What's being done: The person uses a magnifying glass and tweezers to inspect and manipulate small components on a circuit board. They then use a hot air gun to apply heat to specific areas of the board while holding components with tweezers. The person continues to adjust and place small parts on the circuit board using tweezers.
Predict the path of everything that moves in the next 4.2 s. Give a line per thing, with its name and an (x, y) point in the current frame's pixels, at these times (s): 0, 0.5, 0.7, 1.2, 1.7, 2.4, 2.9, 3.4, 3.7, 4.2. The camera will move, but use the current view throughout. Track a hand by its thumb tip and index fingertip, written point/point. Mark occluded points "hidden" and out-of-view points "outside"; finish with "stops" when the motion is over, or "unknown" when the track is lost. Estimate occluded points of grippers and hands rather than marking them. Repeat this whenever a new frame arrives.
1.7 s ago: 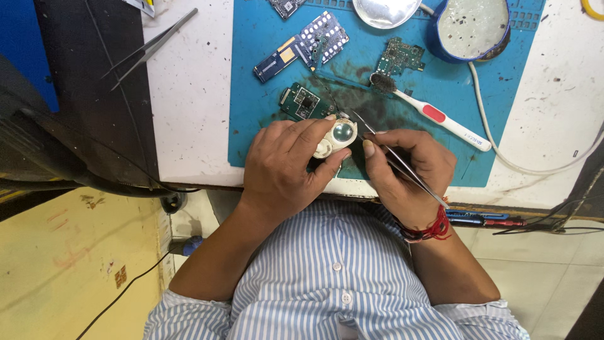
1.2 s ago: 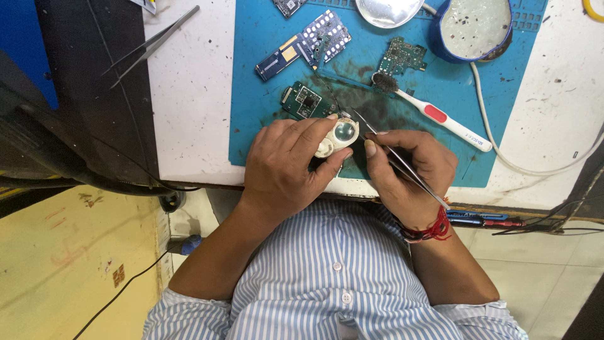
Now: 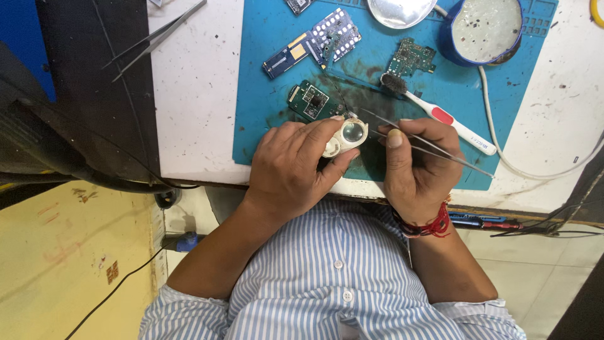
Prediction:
white magnifying loupe: (345, 137) (346, 138) (346, 138) (345, 138) (344, 138) (345, 138) (344, 138) (337, 143) (255, 111) (253, 126)
long steel tweezers: (427, 147) (420, 151) (418, 153) (418, 154) (414, 154) (413, 154) (410, 156) (422, 146) (426, 136) (391, 181)
left hand: (352, 153)/(337, 121) (352, 155)/(336, 122) (352, 155)/(336, 123) (352, 156)/(335, 122) (352, 156)/(334, 123) (350, 156)/(333, 122) (350, 155)/(333, 122) (345, 154)/(327, 122) (261, 117)/(237, 91) (329, 184)/(327, 175)
right hand: (396, 135)/(406, 129) (388, 137)/(399, 128) (388, 138)/(400, 129) (385, 139)/(398, 132) (383, 140)/(393, 131) (382, 139)/(395, 132) (379, 139)/(389, 131) (392, 133)/(404, 121) (400, 127)/(415, 112) (364, 182)/(370, 167)

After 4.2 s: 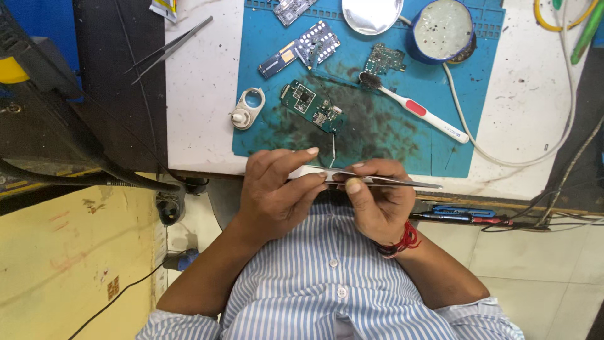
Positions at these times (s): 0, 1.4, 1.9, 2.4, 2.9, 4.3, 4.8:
long steel tweezers: (382, 180) (352, 187) (357, 137) (404, 173) (368, 135) (380, 176) (383, 175)
black and yellow hot air gun: (33, 76) (333, 147) (340, 143) (212, 148) (257, 34) (269, 36) (275, 39)
left hand: (324, 185)/(321, 175) (295, 194)/(279, 170) (326, 232)/(320, 212) (192, 194)/(184, 159) outside/(288, 7) (337, 29)/(314, 63) (343, 30)/(319, 63)
right hand: (357, 182)/(362, 168) (321, 186)/(325, 188) (322, 156)/(334, 140) (391, 177)/(390, 144) (339, 155)/(354, 132) (368, 166)/(376, 151) (366, 164)/(376, 151)

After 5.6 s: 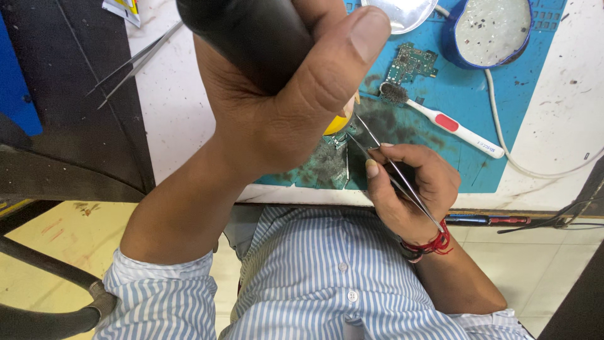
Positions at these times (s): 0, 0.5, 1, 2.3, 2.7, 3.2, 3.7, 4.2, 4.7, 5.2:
left hand: (363, 44)/(336, 73) (367, 42)/(335, 79) (370, 39)/(337, 81) (376, 43)/(341, 82) (373, 42)/(337, 89) stops
right hand: (375, 162)/(389, 149) (376, 161)/(387, 150) (372, 163)/(386, 153) (368, 167)/(380, 156) stops

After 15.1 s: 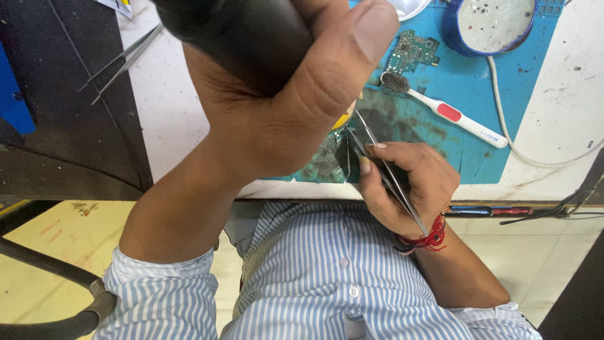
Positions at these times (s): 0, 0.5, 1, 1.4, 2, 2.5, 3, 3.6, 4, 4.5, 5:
long steel tweezers: (386, 173) (386, 173) (387, 173) (387, 173) (387, 173) (388, 174) (388, 173) (388, 174) (388, 173) (387, 172) (391, 152)
black and yellow hot air gun: (263, 54) (262, 55) (262, 55) (262, 55) (262, 56) (263, 56) (262, 56) (254, 58) (254, 58) (235, 57) (163, 202)
left hand: (367, 30)/(335, 81) (370, 30)/(338, 79) (368, 28)/(338, 74) (365, 27)/(339, 74) (368, 27)/(342, 70) (370, 25)/(344, 68) (370, 27)/(344, 65) (364, 29)/(343, 66) (366, 29)/(344, 63) (347, 37)/(328, 70) (50, 309)/(134, 212)
right hand: (366, 161)/(379, 150) (367, 161)/(380, 150) (368, 161)/(382, 149) (368, 161)/(382, 149) (369, 161)/(383, 149) (369, 162)/(382, 150) (368, 161)/(381, 150) (369, 162)/(382, 151) (368, 161)/(382, 149) (369, 160)/(384, 149) (376, 140)/(388, 128)

